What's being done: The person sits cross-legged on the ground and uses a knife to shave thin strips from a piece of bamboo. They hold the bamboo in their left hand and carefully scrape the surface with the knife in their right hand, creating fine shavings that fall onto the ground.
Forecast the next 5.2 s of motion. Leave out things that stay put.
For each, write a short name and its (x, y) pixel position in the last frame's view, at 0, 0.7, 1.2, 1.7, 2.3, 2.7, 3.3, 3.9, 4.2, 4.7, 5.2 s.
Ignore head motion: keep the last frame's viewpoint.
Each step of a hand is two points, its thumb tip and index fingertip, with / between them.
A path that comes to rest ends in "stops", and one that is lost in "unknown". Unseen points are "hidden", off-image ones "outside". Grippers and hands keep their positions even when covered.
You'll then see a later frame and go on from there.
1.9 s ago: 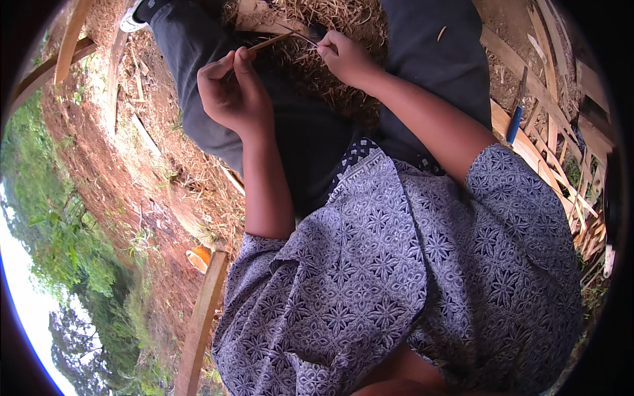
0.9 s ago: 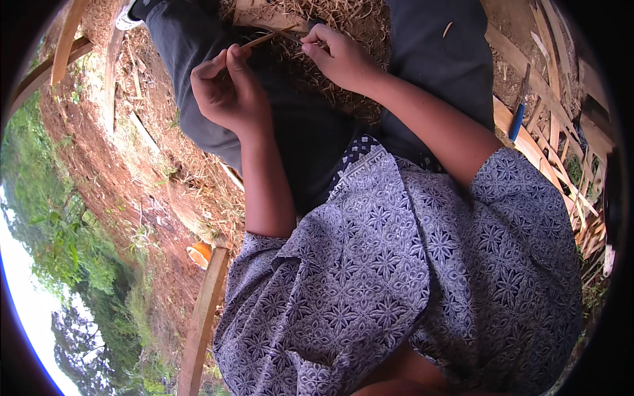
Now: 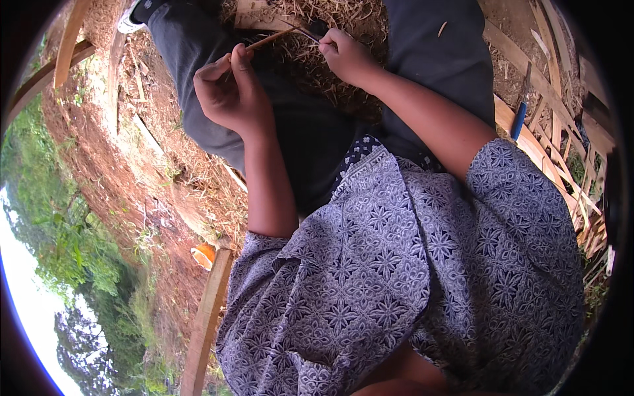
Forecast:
knife with pale wooden handle: (318, 42) (300, 44) (299, 45) (295, 47) (317, 42) (294, 49) (306, 46) (307, 47) (298, 51) stops
right hand: (310, 49)/(314, 47) (308, 45)/(310, 42) (308, 49)/(312, 45) (306, 51)/(307, 48) (315, 49)/(318, 48) (300, 55)/(302, 50) (309, 52)/(312, 49) stops

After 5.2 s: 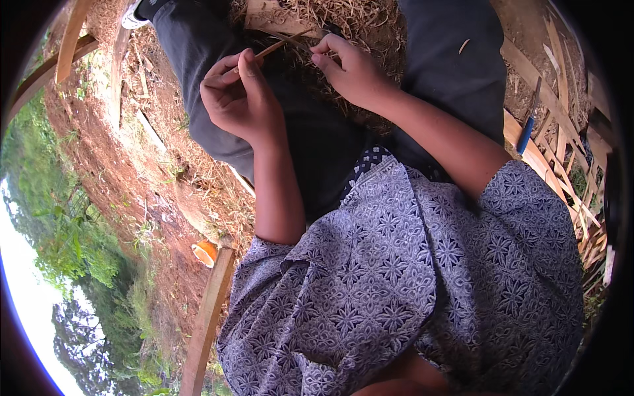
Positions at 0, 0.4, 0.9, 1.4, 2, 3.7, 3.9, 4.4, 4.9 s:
knife with pale wooden handle: (309, 51) (329, 45) (324, 45) (321, 47) (315, 49) (328, 44) (325, 43) (331, 44) (333, 46)
left hand: (248, 52)/(236, 73) (251, 53)/(238, 74) (254, 54)/(239, 67) (254, 53)/(239, 68) (257, 53)/(242, 69) (260, 54)/(247, 65) stops

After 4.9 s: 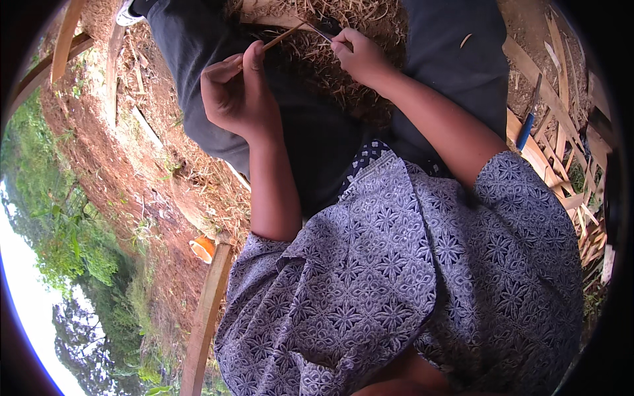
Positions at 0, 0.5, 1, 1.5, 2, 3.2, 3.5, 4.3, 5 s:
thin bamboo stick: (272, 43) (268, 45) (259, 22) (309, 11) (312, 59) (268, 17) (268, 17) (274, 23) (276, 25)
knife with pale wooden handle: (330, 41) (328, 39) outside outside outside (345, 23) (357, 22) (298, 42) (310, 37)
left hand: (258, 49)/(242, 64) (250, 47)/(235, 67) (156, 92)/(185, 87) (268, 27)/(245, 6) (276, 18)/(287, 2) (245, 17)/(242, 18) (261, 14)/(250, 11) (256, 31)/(254, 30) (263, 28)/(263, 29)
right hand: (329, 44)/(333, 46) (331, 44)/(335, 42) outside outside outside (332, 28)/(340, 7) (344, 26)/(343, 11) (305, 47)/(293, 33) (311, 43)/(306, 36)

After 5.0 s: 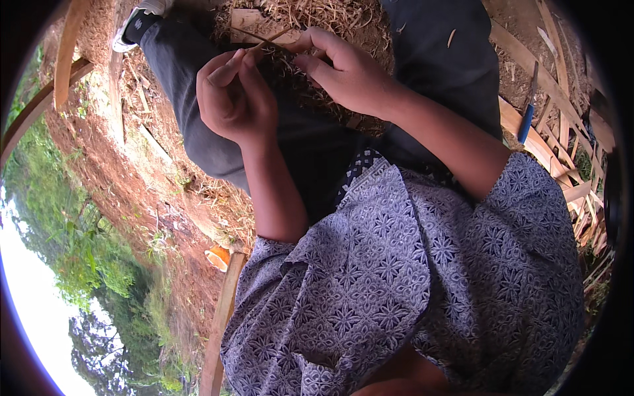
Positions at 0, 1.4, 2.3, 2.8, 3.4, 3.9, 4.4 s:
thin bamboo stick: (256, 49) (270, 45) (277, 46) (270, 46) (260, 48) (260, 47) (263, 43)
knife with pale wooden handle: (292, 54) (289, 58) (307, 48) (311, 47) (293, 55) (294, 51) (303, 47)
left hand: (243, 53)/(243, 55) (254, 53)/(256, 50) (264, 53)/(263, 48) (257, 53)/(254, 48) (245, 55)/(239, 54) (246, 54)/(240, 52) (246, 49)/(241, 46)
right hand: (293, 60)/(289, 53) (295, 67)/(288, 61) (312, 57)/(308, 51) (318, 57)/(318, 52) (301, 65)/(299, 57) (301, 61)/(298, 52) (308, 55)/(305, 49)

